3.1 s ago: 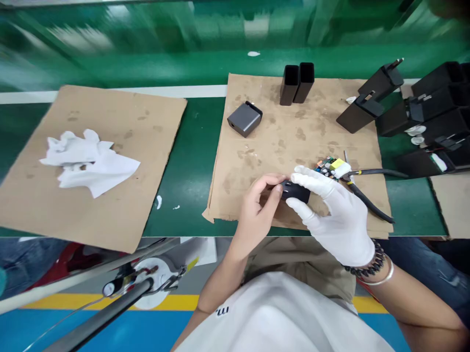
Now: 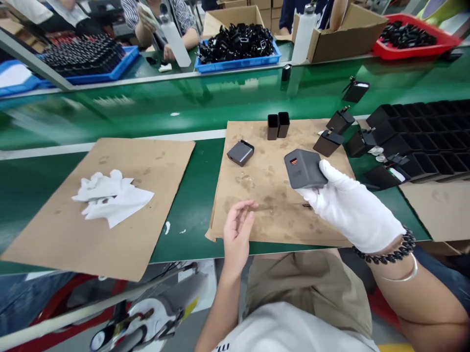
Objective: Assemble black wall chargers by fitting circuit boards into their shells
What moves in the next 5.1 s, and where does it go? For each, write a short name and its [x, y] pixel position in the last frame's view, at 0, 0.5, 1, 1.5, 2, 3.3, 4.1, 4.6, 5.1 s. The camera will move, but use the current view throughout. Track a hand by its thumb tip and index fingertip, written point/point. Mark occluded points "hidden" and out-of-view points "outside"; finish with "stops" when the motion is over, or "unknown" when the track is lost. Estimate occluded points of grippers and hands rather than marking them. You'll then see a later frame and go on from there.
black wall charger: [305, 169] [313, 100] [297, 87] [275, 136] stops
black charger shell: [272, 127] [272, 127] [272, 127] [272, 127] [272, 127] [284, 212] [300, 214] [339, 237] [345, 238]
circuit board with plug cap: [315, 187] [315, 187] [315, 187] [315, 187] [307, 187] [328, 202] [346, 214] [407, 268] [430, 278]
left hand: [253, 210]/[251, 205] [255, 209]/[254, 205] [252, 207]/[251, 204] [257, 206]/[254, 204] [280, 169]/[279, 152] [291, 224]/[281, 199] [304, 243]/[313, 211] [365, 260]/[365, 220] [354, 254]/[384, 228]
right hand: [320, 157]/[289, 160] [313, 106]/[309, 109] [282, 98]/[288, 93] [297, 103]/[299, 92] [307, 190]/[301, 178] [331, 202]/[322, 187] [354, 219]/[346, 194] [377, 275]/outside unknown

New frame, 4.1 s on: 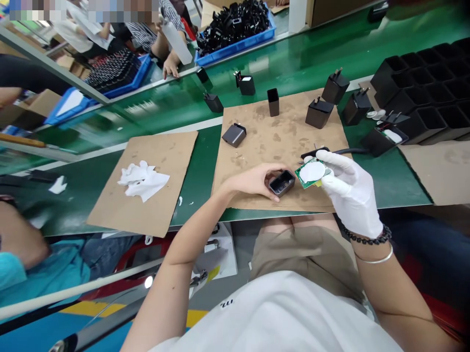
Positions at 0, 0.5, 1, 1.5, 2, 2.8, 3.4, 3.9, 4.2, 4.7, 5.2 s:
black charger shell: [282, 183] [298, 191] [302, 191] [300, 189] [298, 186] [295, 186] [283, 200] [288, 191] [281, 185] [284, 180] [285, 179]
circuit board with plug cap: [312, 173] [331, 200] [336, 199] [330, 196] [323, 194] [314, 189] [283, 199] [290, 191] [283, 184] [286, 177] [287, 172]
left hand: [283, 206]/[295, 179] [317, 207]/[321, 174] [310, 204]/[330, 176] [302, 199]/[326, 173] [309, 198]/[324, 171] [310, 203]/[314, 168] [286, 228]/[292, 193] [300, 208]/[290, 182] [288, 196]/[281, 172] [291, 191]/[284, 171] [286, 188]/[285, 169]
right hand: [316, 175]/[316, 156] [322, 216]/[338, 205] [325, 215]/[352, 181] [324, 208]/[341, 180] [319, 206]/[317, 188] [311, 199]/[295, 190] [292, 188]/[284, 165] [291, 177]/[289, 169] [288, 184]/[284, 173] [285, 175]/[283, 169] [289, 175]/[289, 174]

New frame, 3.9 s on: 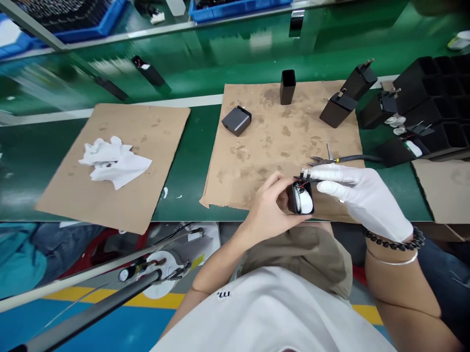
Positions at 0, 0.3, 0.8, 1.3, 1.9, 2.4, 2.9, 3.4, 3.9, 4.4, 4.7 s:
black charger shell: [301, 198] [291, 188] [294, 182] [294, 180] [288, 180] [291, 177] [289, 179] [291, 182] [288, 179] [290, 174] [289, 171]
circuit board with plug cap: [303, 198] [295, 189] [298, 181] [299, 175] hidden hidden hidden hidden hidden hidden hidden
left hand: [310, 216]/[303, 187] [296, 201]/[293, 174] [298, 195]/[294, 172] [294, 191]/[296, 171] [288, 188]/[291, 172] [269, 190]/[264, 165] [276, 169]/[289, 164] [277, 175]/[292, 170] [267, 172]/[281, 165] [257, 170]/[261, 167] [262, 175]/[267, 171]
right hand: [311, 184]/[307, 173] [304, 191]/[300, 177] [301, 180]/[300, 173] [305, 181]/[302, 178] [290, 184]/[292, 177] [294, 184]/[286, 170] [287, 187]/[282, 174] [289, 185]/[283, 171] [292, 179]/[282, 176] [292, 175]/[286, 176] [294, 178]/[284, 170]

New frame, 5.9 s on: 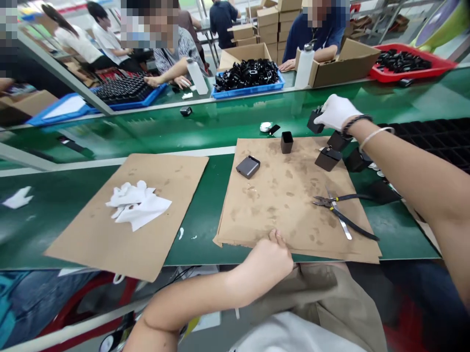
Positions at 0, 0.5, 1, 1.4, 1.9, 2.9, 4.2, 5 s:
black charger shell: [316, 121] [189, 165] stops
black charger shell: [286, 143] [286, 145] [285, 147] [285, 149] [284, 151] [295, 234] [331, 276] [322, 263]
circuit board with plug cap: [267, 127] [255, 128] [282, 163] [299, 192] [312, 187] [342, 244] hidden [368, 290]
left hand: [277, 254]/[283, 239] [291, 262]/[280, 259] [295, 274]/[289, 275] [279, 165]/[283, 142] [290, 166]/[290, 141] [302, 250]/[300, 216] [343, 295]/[384, 269] [350, 284]/[353, 242]
right hand: [313, 124]/[319, 115] [256, 130]/[261, 125] [284, 152]/[289, 155] [299, 181]/[298, 177] [302, 199]/[295, 192] [343, 266]/[363, 249] unknown

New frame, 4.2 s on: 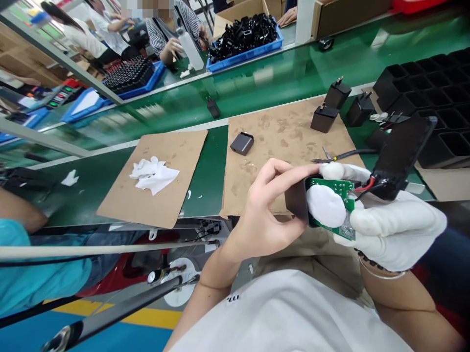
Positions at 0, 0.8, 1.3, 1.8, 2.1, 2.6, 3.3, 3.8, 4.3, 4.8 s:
black charger shell: [300, 200] [297, 190] [288, 178] [302, 176] [295, 176] [296, 184] [300, 188] [295, 183] [299, 186] [301, 190]
circuit board with plug cap: hidden [314, 189] [292, 177] [308, 169] [300, 173] [297, 185] [302, 189] [299, 182] [302, 186] [302, 189]
left hand: [306, 210]/[328, 171] [312, 200]/[315, 164] [296, 189]/[288, 164] [281, 189]/[277, 170] [269, 189]/[269, 173] [307, 197]/[296, 171] [313, 206]/[300, 179] [301, 191]/[293, 176] [311, 193]/[293, 176] [311, 203]/[297, 180]

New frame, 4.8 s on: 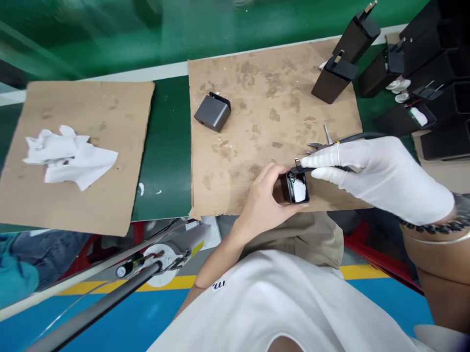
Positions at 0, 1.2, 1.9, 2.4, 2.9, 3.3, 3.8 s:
black charger shell: [295, 188] hidden [292, 177] [291, 177] [291, 176] [290, 175] [320, 116]
left hand: [306, 204]/[292, 176] [271, 184]/[271, 168] [288, 182]/[299, 163] [285, 183]/[297, 163] [260, 167]/[261, 153] [278, 170]/[289, 162] [266, 171]/[269, 163]

